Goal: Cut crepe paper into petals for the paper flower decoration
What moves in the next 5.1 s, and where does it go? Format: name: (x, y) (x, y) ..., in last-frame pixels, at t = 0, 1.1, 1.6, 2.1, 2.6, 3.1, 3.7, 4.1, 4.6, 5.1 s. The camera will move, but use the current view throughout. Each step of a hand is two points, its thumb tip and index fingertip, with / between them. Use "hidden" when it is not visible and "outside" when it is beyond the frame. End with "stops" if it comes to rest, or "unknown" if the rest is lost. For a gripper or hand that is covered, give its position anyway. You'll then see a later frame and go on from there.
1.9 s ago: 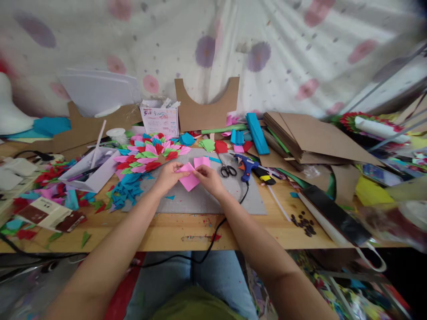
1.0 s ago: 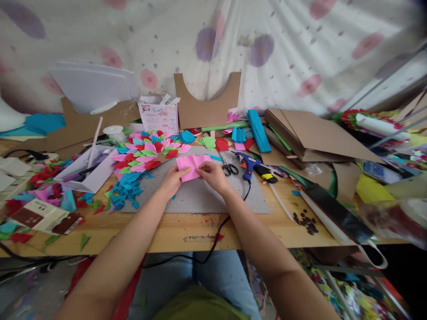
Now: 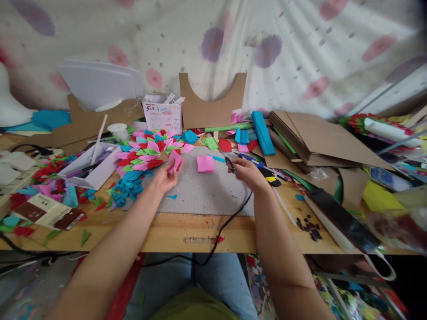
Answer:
black-handled scissors: (230, 164) (196, 182) (198, 177) (201, 172) (202, 172) (204, 173) (202, 173) (204, 172) (203, 171) (205, 168)
folded pink crepe paper strip: (175, 162) (175, 161) (177, 162) (178, 163) (180, 162) (179, 162) (183, 164) (183, 165) (186, 166) (187, 167)
left hand: (172, 160)/(176, 157) (174, 162)/(177, 157) (177, 162)/(181, 161) (180, 161)/(178, 158) (182, 161)/(181, 160) (179, 161)/(178, 158) (186, 165)/(185, 162) (185, 164)/(184, 162) (189, 166)/(188, 162) (190, 168)/(189, 163)
right hand: (228, 165)/(227, 168) (208, 176)/(192, 206) (209, 171)/(191, 199) (214, 163)/(198, 188) (217, 168)/(199, 188) (215, 169)/(206, 184) (214, 169)/(201, 187) (211, 168)/(206, 181) (211, 166)/(203, 182) (214, 162)/(205, 180)

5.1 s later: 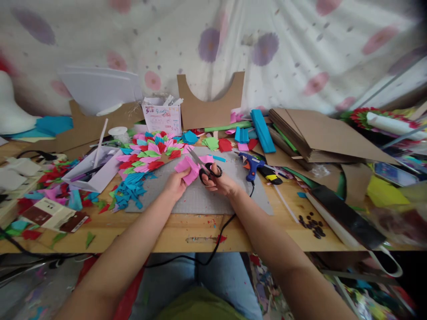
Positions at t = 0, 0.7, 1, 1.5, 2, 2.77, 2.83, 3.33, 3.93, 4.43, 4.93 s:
black-handled scissors: (204, 168) (229, 165) (227, 163) (227, 167) stops
folded pink crepe paper strip: (187, 168) (183, 165) (187, 167) (198, 174) (201, 169) (201, 170) (201, 169) (198, 167) (198, 168) (189, 166) (182, 163)
left hand: (191, 168)/(189, 163) (187, 164)/(184, 161) (191, 167)/(187, 166) (195, 173)/(198, 170) (186, 170)/(197, 165) (192, 170)/(196, 169) (193, 171)/(197, 169) (195, 170)/(195, 169) (194, 172)/(195, 171) (188, 167)/(188, 166) (180, 165)/(181, 163)
right hand: (213, 162)/(205, 180) (227, 170)/(235, 166) (216, 168)/(222, 160) (201, 173)/(198, 170) (205, 168)/(204, 170) (200, 171)/(200, 169) (200, 171)/(200, 169) (199, 173)/(201, 168) (199, 174)/(197, 159) (215, 152)/(216, 153) (208, 155)/(207, 156)

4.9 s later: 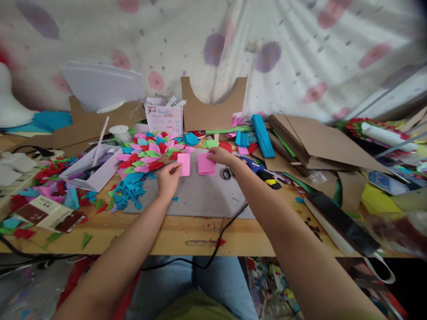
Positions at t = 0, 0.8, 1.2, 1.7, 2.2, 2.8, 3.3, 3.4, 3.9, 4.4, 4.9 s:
folded pink crepe paper strip: (183, 164) (191, 166) (194, 170) (193, 171) (193, 171) (193, 171) (191, 172) (191, 172) (190, 176) (199, 180) (209, 178)
small pink crepe paper rectangle: hidden hidden hidden hidden hidden hidden hidden hidden hidden (179, 168) (178, 177)
left hand: (181, 167)/(182, 164) (187, 169)/(187, 167) (187, 167)/(188, 165) (189, 170)/(190, 168) (190, 171)/(187, 166) (194, 172)/(188, 166) (194, 172)/(187, 174) (193, 172)/(186, 174) (191, 174)/(188, 174) (180, 167)/(175, 169) (179, 172)/(176, 163)
right hand: (209, 157)/(208, 159) (192, 169)/(195, 167) (195, 172)/(200, 171) (194, 173)/(199, 172) (195, 174)/(199, 173) (195, 174)/(200, 172) (194, 173)/(195, 174) (194, 173)/(196, 175) (197, 168)/(196, 174) (198, 174)/(201, 173) (205, 170)/(209, 167)

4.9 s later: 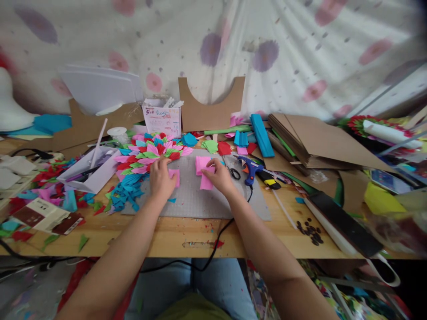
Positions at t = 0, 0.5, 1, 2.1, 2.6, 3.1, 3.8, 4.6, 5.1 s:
folded pink crepe paper strip: (207, 179) (204, 177) (202, 170) (200, 174) (211, 158) (207, 163) (206, 159) (193, 168) (181, 162)
left hand: (177, 173)/(174, 164) (205, 188)/(200, 176) (207, 181)/(202, 177) (202, 177)/(197, 176) (201, 160)/(196, 157) (200, 167)/(195, 162) (197, 161)/(189, 155) (197, 170)/(193, 164) (187, 164)/(180, 160)
right hand: (202, 170)/(207, 167) (204, 166)/(206, 168) (200, 169)/(202, 160) (202, 173)/(203, 165) (222, 158)/(226, 154) (220, 163)/(219, 157) (218, 159)/(221, 152) (214, 168)/(215, 164) (227, 176)/(234, 173)

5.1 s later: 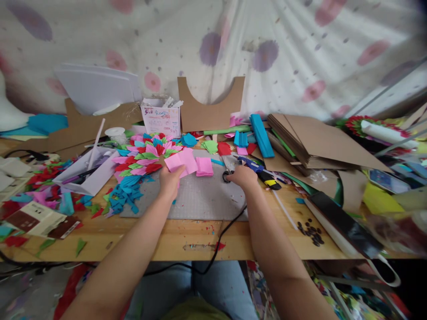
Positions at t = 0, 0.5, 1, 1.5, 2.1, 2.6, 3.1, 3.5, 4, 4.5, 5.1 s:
black-handled scissors: (228, 173) (216, 169) (195, 181) stops
left hand: (187, 165)/(180, 161) (181, 160)/(174, 157) (177, 160)/(172, 156) (180, 162)/(174, 158) (179, 162)/(173, 158) (179, 162)/(174, 158) (185, 164)/(178, 160) (185, 164)/(178, 160) (182, 162)/(177, 158) (187, 164)/(184, 163) (186, 164)/(182, 163)
right hand: (227, 177)/(234, 174) (213, 172)/(214, 171) (190, 183)/(196, 192) (189, 182)/(195, 192) (190, 184)/(197, 191) (189, 185)/(197, 192) (190, 181)/(196, 191) stops

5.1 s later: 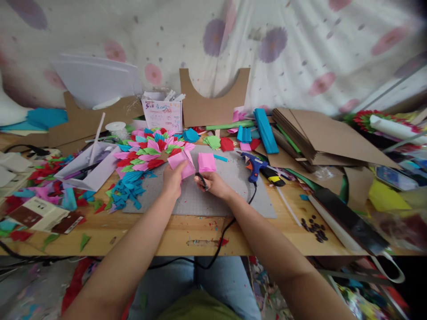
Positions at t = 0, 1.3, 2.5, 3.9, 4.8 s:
black-handled scissors: (199, 176) (195, 179) (193, 186) stops
folded pink crepe paper strip: (181, 163) (157, 157) (206, 157) (208, 156) hidden
small pink crepe paper rectangle: (177, 178) (177, 178) hidden (176, 174) (183, 170)
narrow pink crepe paper offcut: hidden (196, 172) (196, 172) (193, 173) (185, 164)
left hand: (188, 160)/(185, 159) (164, 152)/(159, 151) (190, 164)/(189, 163) (174, 172)/(174, 168) (184, 161)/(178, 155)
right hand: (193, 177)/(199, 187) (189, 185)/(199, 193) (213, 155)/(213, 157) (193, 165)/(190, 164) (188, 159)/(192, 159)

